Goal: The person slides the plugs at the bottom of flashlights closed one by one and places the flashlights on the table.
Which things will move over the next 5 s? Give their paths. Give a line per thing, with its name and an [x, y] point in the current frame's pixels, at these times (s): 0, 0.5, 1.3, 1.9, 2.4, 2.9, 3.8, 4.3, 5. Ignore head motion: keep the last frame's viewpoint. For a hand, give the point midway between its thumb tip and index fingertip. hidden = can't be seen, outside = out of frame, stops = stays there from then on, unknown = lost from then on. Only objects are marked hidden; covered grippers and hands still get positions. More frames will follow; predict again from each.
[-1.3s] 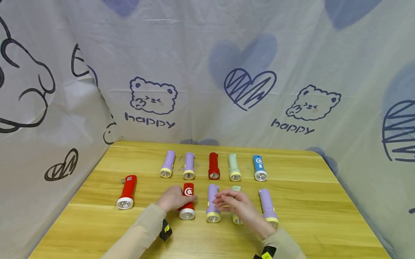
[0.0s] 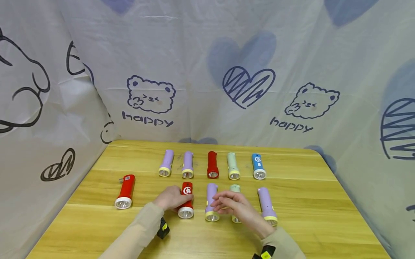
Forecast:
red flashlight with QR sticker: [126, 191] [126, 191] [126, 191] [127, 191] [132, 192] [146, 195] [182, 187] [193, 190] [197, 190]
left hand: [188, 196] [184, 192] [133, 173] [136, 186] [140, 186] [153, 192] [190, 186] [200, 187] [205, 186]
right hand: [214, 195] [212, 195] [189, 194] [183, 201] [181, 204] [181, 203] [204, 182] [205, 180] [206, 179]

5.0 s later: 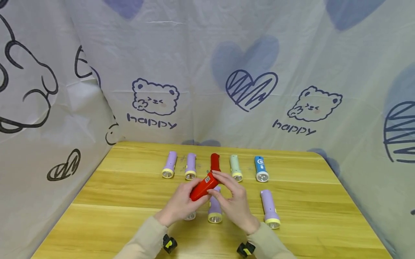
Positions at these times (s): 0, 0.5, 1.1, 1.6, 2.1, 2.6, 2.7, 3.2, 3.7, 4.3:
right hand: [209, 180] [210, 178] [211, 177] [213, 179] [213, 179] [213, 178] [212, 178] [214, 178] [216, 179] [217, 182]

